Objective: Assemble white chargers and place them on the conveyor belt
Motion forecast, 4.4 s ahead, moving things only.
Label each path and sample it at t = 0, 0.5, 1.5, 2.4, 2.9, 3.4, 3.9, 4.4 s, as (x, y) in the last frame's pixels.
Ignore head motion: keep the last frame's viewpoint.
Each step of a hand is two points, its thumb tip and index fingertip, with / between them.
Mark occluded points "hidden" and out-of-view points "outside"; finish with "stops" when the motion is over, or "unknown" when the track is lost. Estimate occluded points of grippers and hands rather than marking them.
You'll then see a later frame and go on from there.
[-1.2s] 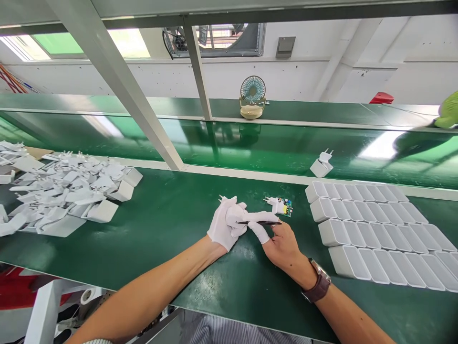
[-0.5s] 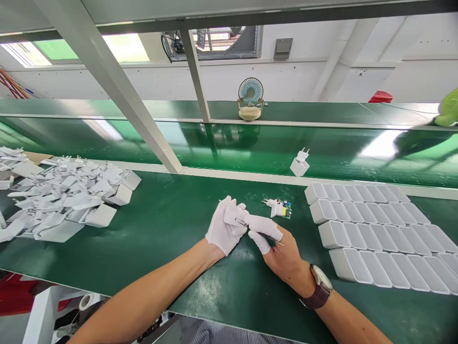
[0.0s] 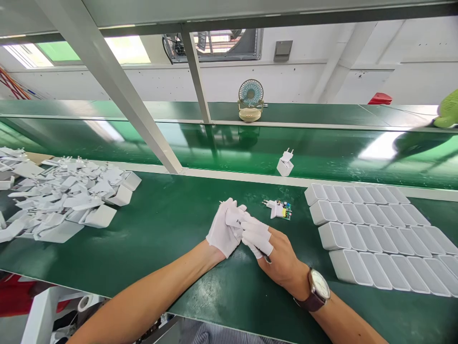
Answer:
white plug charger: (233, 217) (232, 219) (215, 194) (239, 213) (242, 216) (244, 207) (240, 214) (243, 214)
black tweezers: (266, 257) (261, 266) hidden (235, 270) (235, 260) (235, 252) (238, 253) (243, 261)
left hand: (234, 198)/(238, 209) (236, 202)/(238, 211) (234, 194)/(229, 190) (246, 215)/(245, 192) (241, 267)/(241, 250) (230, 251)/(241, 254) (231, 251)/(241, 254) (236, 251)/(232, 242)
right hand: (259, 242)/(239, 236) (256, 247)/(234, 244) (252, 247)/(239, 238) (248, 231)/(237, 217) (251, 225)/(242, 213) (255, 220)/(245, 209) (247, 224)/(237, 210) (248, 220)/(243, 203)

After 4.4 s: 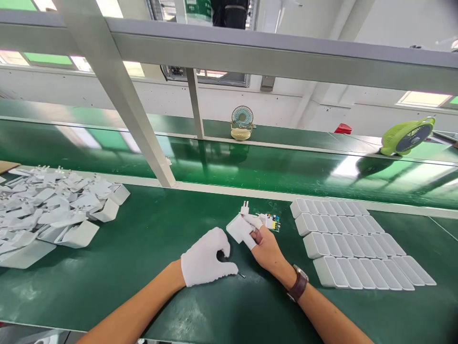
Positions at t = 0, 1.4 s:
left hand: (231, 264)/(227, 255) (246, 236)/(241, 216)
right hand: (243, 232)/(239, 216) (249, 243)/(242, 224)

